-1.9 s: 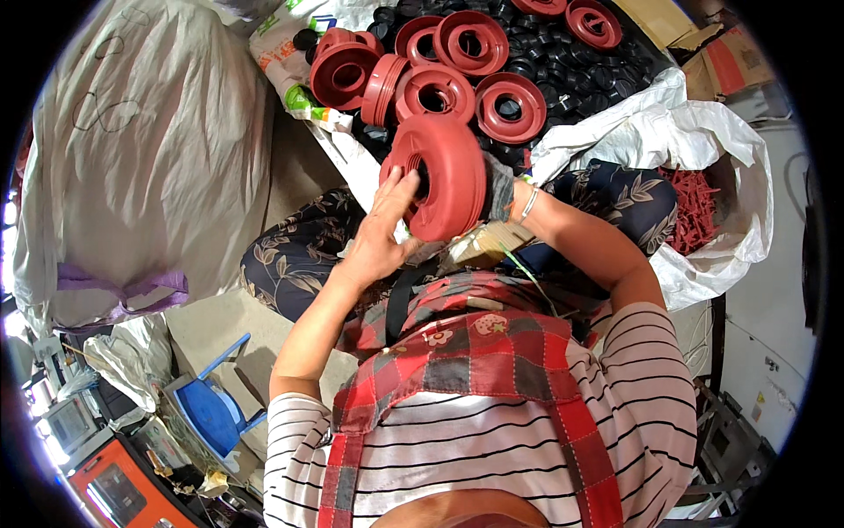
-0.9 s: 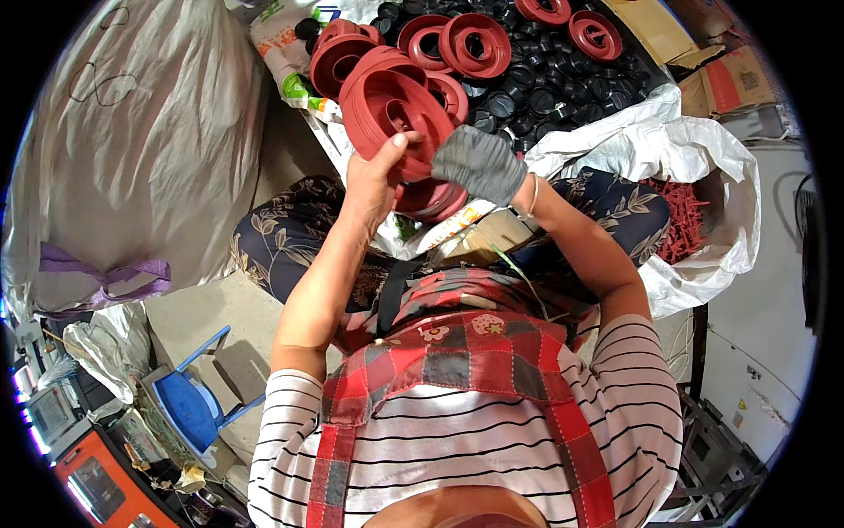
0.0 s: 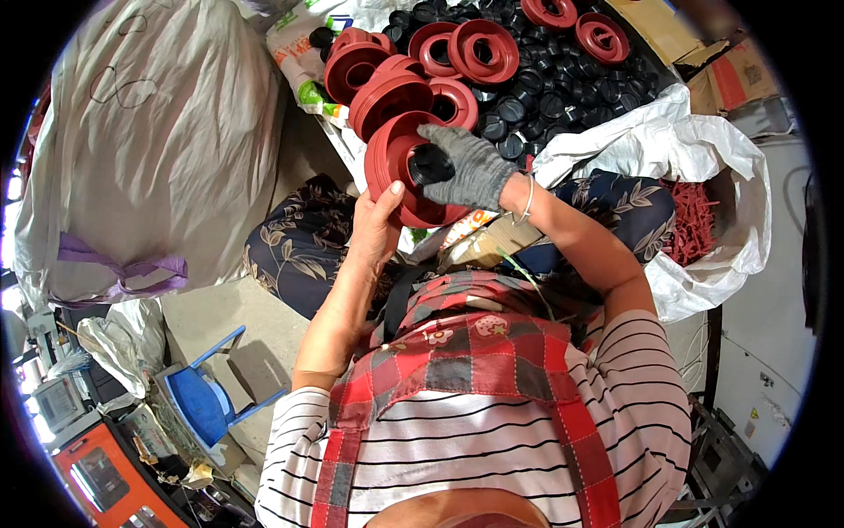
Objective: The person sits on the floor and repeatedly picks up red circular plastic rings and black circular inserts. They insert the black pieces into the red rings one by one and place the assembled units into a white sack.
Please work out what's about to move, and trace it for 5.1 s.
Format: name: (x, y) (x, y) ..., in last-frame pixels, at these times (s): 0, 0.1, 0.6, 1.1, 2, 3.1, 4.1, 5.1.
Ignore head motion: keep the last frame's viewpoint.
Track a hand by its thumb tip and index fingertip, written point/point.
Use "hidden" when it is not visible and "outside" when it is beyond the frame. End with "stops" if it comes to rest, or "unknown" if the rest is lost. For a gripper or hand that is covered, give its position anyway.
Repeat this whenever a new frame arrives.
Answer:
red plastic ring: (417, 169) (417, 175) (422, 179) (437, 164) (420, 162) (396, 167) stops
red plastic ring: (392, 104) (392, 104) (392, 104) (392, 104) (392, 104) (339, 130) (402, 168) (424, 165)
black round insert: (430, 165) (430, 172) (437, 180) (427, 171) (410, 156) (398, 174) hidden hidden
left hand: (395, 182)/(403, 164) (397, 184)/(405, 168) (407, 186)/(414, 171) (428, 235)/(421, 175) (416, 222)/(421, 170) (348, 140)/(332, 124) (382, 165)/(386, 152) (410, 242)/(394, 179)
right hand: (430, 190)/(428, 139) (435, 200)/(429, 144) (438, 205)/(431, 149) (462, 153)/(432, 148) (470, 128)/(475, 120) (504, 138)/(502, 132) (432, 188)/(405, 145) (428, 163)/(410, 149)

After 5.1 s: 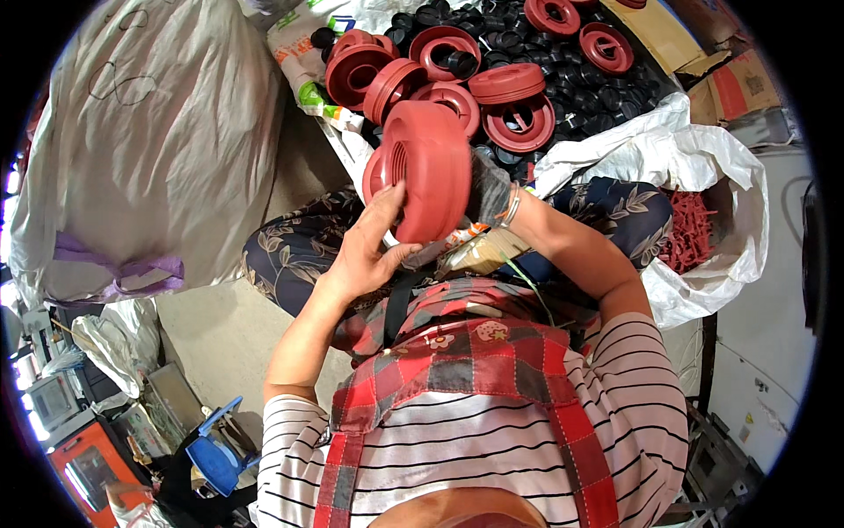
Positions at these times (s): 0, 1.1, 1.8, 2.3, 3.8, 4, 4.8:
red plastic ring: (426, 172) (380, 152) stops
red plastic ring: (448, 108) (436, 75) (321, 94) (348, 103) (381, 101) (352, 90) (321, 127)
red plastic ring: (393, 88) (393, 88) (393, 88) (393, 88) (393, 88) (393, 82) (395, 52)
left hand: (411, 249)/(396, 186) (384, 100)/(391, 85) (324, 88)/(326, 88) (334, 111)/(350, 98) (384, 171)/(359, 104) (362, 147)/(326, 101) (345, 102)/(354, 92)
right hand: (430, 169)/(412, 155) (477, 62)/(473, 49) (446, 71)/(450, 61) (378, 116)/(364, 64) (414, 105)/(401, 84) (401, 66)/(391, 66) (429, 37)/(434, 37)

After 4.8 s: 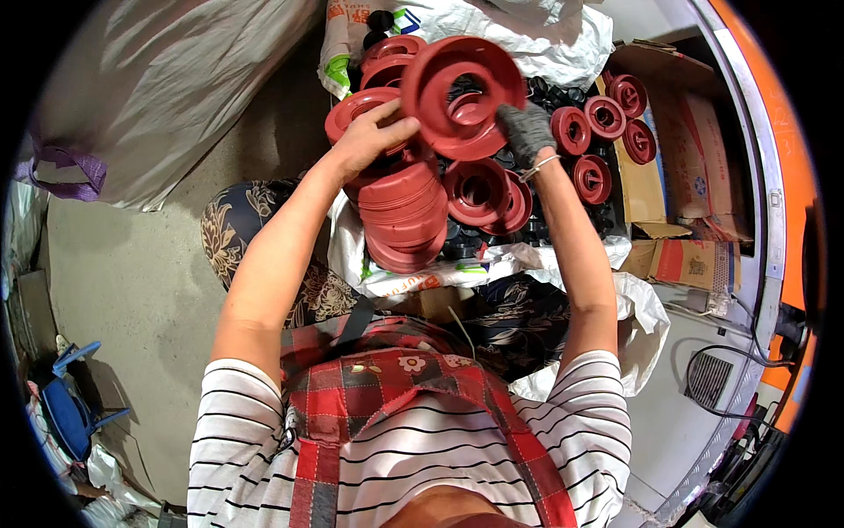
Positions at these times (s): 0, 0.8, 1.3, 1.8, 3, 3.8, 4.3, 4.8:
red plastic ring: (463, 98) (369, 85) (411, 106) (424, 116) (417, 145) (421, 112) (416, 114) (454, 149)
black round insert: hidden hidden (433, 104) (447, 122) (442, 142) (462, 118) hidden hidden
left hand: (412, 121)/(409, 108) (338, 68)/(357, 63) (394, 98)/(413, 86) (417, 120)/(420, 105) (411, 125)/(430, 111) (430, 164)/(408, 105) (427, 177)/(398, 108) (413, 227)/(435, 160)
right hand: (501, 109)/(500, 108) (434, 163)/(436, 164) (424, 123)/(439, 86) (436, 153)/(448, 118) (424, 167)/(439, 112) (432, 128)/(449, 95) (436, 119)/(449, 98) (446, 165)/(438, 129)

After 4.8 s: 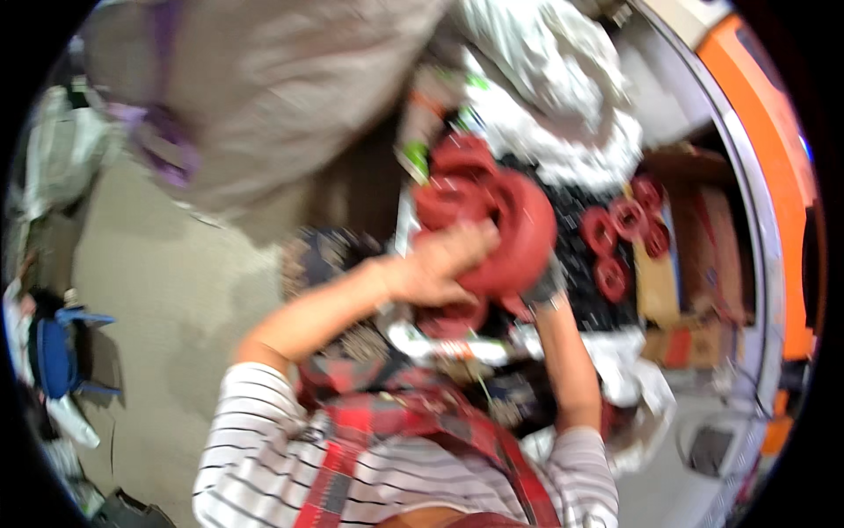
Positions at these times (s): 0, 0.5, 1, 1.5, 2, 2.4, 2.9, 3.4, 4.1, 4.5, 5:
red plastic ring: (451, 293) (451, 293) (451, 293) (451, 293) (451, 293) (451, 293) (451, 293) (452, 280) (443, 264) (438, 257) (455, 257)
red plastic ring: (448, 202) (448, 202) (448, 202) (448, 202) (458, 207) (450, 212) (448, 245) (424, 231) hidden hidden (463, 208)
red plastic ring: (508, 234) (499, 246) (482, 257) (490, 237) (427, 171) (428, 170) (435, 209) (417, 201) (491, 181) (508, 169) (453, 175)
red plastic ring: (447, 312) (447, 312) (447, 312) (447, 312) (447, 312) (447, 312) (447, 312) (444, 306) (447, 291) (449, 281) (460, 282)
red plastic ring: (451, 321) (451, 321) (451, 321) (451, 321) (451, 321) (451, 321) (451, 321) (443, 324) (475, 282) (466, 296) (471, 301)
left hand: (466, 292)/(494, 240) (463, 292)/(492, 251) (467, 286)/(472, 238) (462, 294)/(487, 235) (423, 216)/(421, 163) (428, 212)/(422, 164) (433, 234)/(439, 199) (415, 222)/(411, 189) (491, 225)/(508, 193) (505, 186)/(504, 167) (460, 181)/(454, 164)
right hand: (498, 247)/(496, 218) (493, 254)/(491, 236) (493, 249)/(493, 228) (492, 231)/(495, 216) (479, 198)/(474, 215) (467, 192)/(476, 199) (492, 297)/(487, 300) (472, 289)/(463, 289) (503, 256)/(498, 256) (487, 269)/(487, 268) (496, 265)/(498, 257)

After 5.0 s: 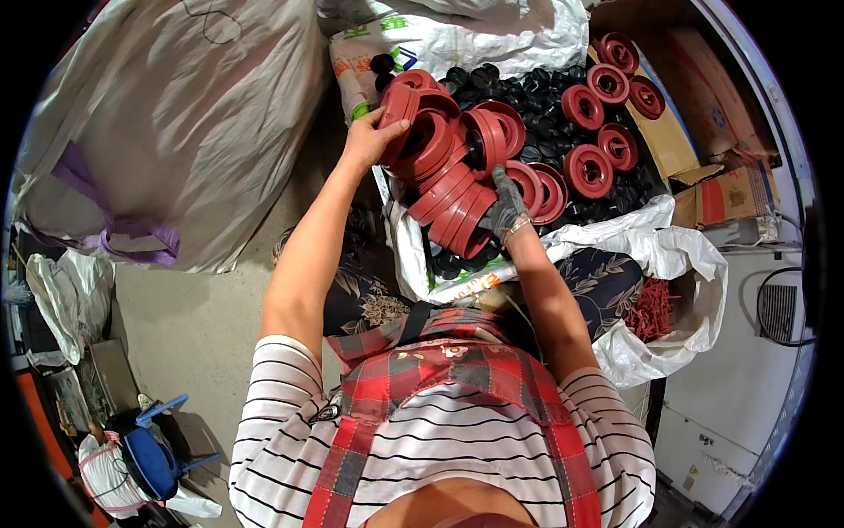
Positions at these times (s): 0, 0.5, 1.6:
red plastic ring: (396, 121) (400, 137) (394, 147)
red plastic ring: (476, 227) (464, 235) (461, 240)
left hand: (403, 124)/(393, 111) (411, 139)/(394, 127) (401, 158)/(384, 140)
right hand: (486, 182)/(487, 173) (465, 184)/(468, 180) (487, 202)/(495, 196)

